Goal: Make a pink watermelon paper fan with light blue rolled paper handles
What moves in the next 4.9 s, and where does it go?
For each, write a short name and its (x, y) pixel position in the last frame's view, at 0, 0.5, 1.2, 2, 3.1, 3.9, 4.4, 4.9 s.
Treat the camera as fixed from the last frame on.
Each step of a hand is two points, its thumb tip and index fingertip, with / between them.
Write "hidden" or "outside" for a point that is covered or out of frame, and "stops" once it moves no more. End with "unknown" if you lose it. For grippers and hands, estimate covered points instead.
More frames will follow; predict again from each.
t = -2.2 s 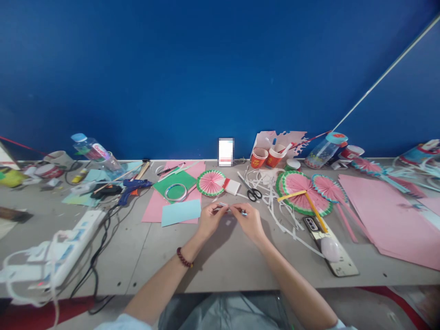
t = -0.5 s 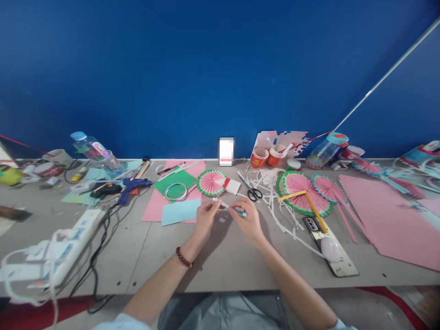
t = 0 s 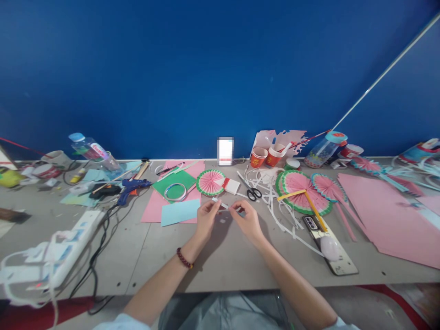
light blue rolled paper handle: (229, 207) (228, 208) (230, 212) (230, 215) (224, 227) (234, 205) (230, 203) (230, 203)
left hand: (222, 201)/(223, 208) (225, 204)/(225, 210) (227, 205)/(226, 213) (227, 206)/(225, 212) (222, 203)/(226, 207) (234, 211)/(235, 214) (231, 208)/(231, 208) (233, 210)/(233, 211)
right hand: (233, 208)/(232, 211) (227, 209)/(230, 214) (231, 206)/(228, 212) (227, 210)/(226, 214) (221, 219)/(222, 228) (236, 202)/(234, 202) (234, 208)/(228, 207) (234, 209)/(229, 210)

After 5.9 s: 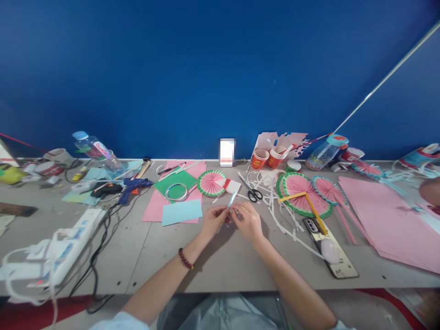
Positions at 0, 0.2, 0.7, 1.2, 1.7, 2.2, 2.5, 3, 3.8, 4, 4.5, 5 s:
light blue rolled paper handle: (230, 206) (226, 210) (229, 210) (230, 212) (230, 210) (228, 208) (231, 210) (243, 203) (239, 203) (233, 207) (237, 201) (246, 204)
small pink pleated paper fan with green rim: (212, 183) (212, 183) (212, 183) (212, 183) (212, 183) (212, 183) (212, 183) (212, 181) (217, 199) (219, 201) (218, 198) (207, 195)
left hand: (232, 210)/(233, 210) (231, 209)/(232, 205) (234, 211)/(236, 209) (236, 212)/(238, 212) (233, 210)/(233, 210) (230, 208)/(230, 208) (234, 210)/(233, 210) (218, 198)/(219, 193) (225, 216)/(222, 203) (228, 224)/(218, 192) (221, 211)/(217, 195) (198, 196)/(197, 204)
right hand: (235, 210)/(229, 210) (235, 212)/(225, 207) (235, 208)/(229, 207) (237, 208)/(233, 209) (258, 195)/(257, 197) (258, 197)/(259, 195) (233, 207)/(233, 208) (241, 201)/(240, 200) (237, 206)/(234, 202) (236, 209)/(233, 206) (238, 205)/(236, 203) (246, 199)/(242, 197)

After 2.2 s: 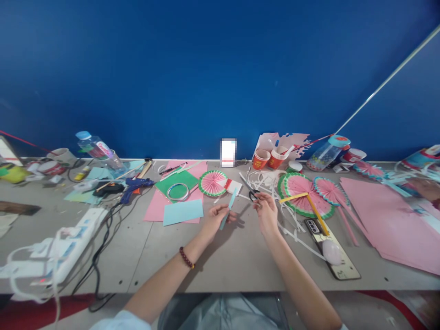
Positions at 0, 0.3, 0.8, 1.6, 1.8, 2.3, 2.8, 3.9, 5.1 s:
light blue rolled paper handle: (229, 208) (232, 210) (244, 203) (240, 203) (234, 208) (238, 202) (247, 204) (250, 197) (240, 209)
small pink pleated paper fan with green rim: (214, 183) (214, 183) (213, 182) (218, 200) (220, 201) (219, 198) (209, 195) (228, 194) (233, 191)
left hand: (231, 208)/(231, 208) (235, 210)/(234, 210) (219, 198)/(220, 193) (226, 216)/(223, 204) (228, 224)/(219, 193) (222, 212)/(218, 195) (199, 196)/(198, 204) (210, 179)/(213, 182) (230, 206)/(236, 207)
right hand: (260, 197)/(260, 195) (234, 207)/(234, 208) (243, 201)/(241, 200) (238, 207)/(235, 203) (237, 209)/(233, 206) (239, 205)/(237, 204) (247, 199)/(243, 198) (244, 200)/(249, 190) (242, 204)/(231, 209)

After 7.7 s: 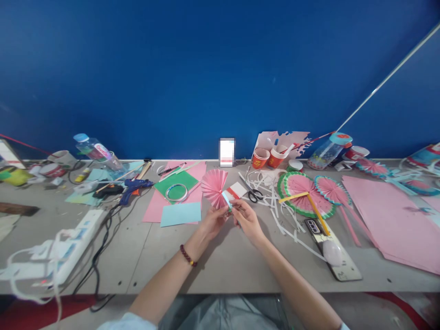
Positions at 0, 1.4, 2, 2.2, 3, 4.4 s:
light blue rolled paper handle: (230, 204) (232, 206) (231, 209) (231, 210) (236, 230) (232, 226)
small pink pleated paper fan with green rim: (215, 189) (218, 189) (216, 189) (216, 189) (234, 195) (241, 193)
left hand: (229, 207)/(229, 206) (231, 207)/(229, 201) (230, 207)/(228, 204) (229, 206)/(227, 202) (237, 220)/(236, 216) (238, 218)/(229, 196)
right hand: (233, 209)/(231, 204) (232, 212)/(229, 203) (232, 213)/(226, 204) (230, 215)/(224, 204) (238, 207)/(237, 202) (240, 205)/(242, 206)

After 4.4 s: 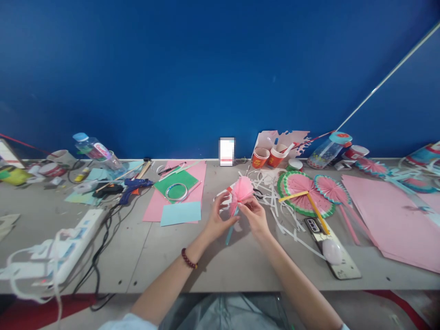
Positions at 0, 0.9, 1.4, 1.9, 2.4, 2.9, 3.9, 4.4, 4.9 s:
light blue rolled paper handle: (232, 225) (235, 211) (225, 217) (223, 220) (229, 218) (230, 223) (232, 210) stops
small pink pleated paper fan with green rim: (241, 192) (246, 195) (242, 195) (234, 190) (233, 188) (236, 191) (250, 191) (248, 190) (246, 191)
left hand: (238, 217)/(229, 195) (238, 214)/(235, 210) (233, 208)/(232, 205) (226, 203)/(225, 202) (231, 207)/(228, 205) (237, 211)/(230, 209) (236, 210)/(230, 206) (235, 210)/(230, 208) (234, 211)/(234, 206)
right hand: (240, 204)/(242, 205) (253, 201)/(246, 187) (250, 201)/(250, 188) (238, 207)/(235, 204) (238, 206)/(236, 197) (237, 206)/(237, 202) (246, 202)/(248, 203) (239, 206)/(242, 202) (239, 206)/(242, 206)

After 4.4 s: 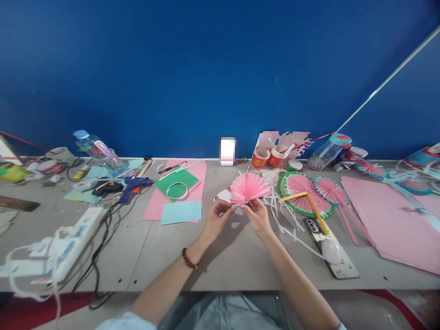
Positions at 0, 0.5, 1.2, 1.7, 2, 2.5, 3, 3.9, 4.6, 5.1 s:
light blue rolled paper handle: (232, 209) (231, 208) hidden hidden hidden hidden hidden (233, 206) (220, 229) (223, 224)
small pink pleated paper fan with green rim: (249, 190) (247, 191) (245, 192) (247, 192) (247, 190) (246, 192) (243, 194) (238, 190) (238, 198) (237, 194)
right hand: (240, 205)/(243, 201) (240, 206)/(243, 206) (242, 205)/(245, 206) (248, 202)/(248, 203) (247, 202)/(248, 202) (245, 204)/(246, 204) (240, 206)/(242, 206) (245, 202)/(242, 200) (250, 197)/(253, 189) (246, 198)/(245, 193)

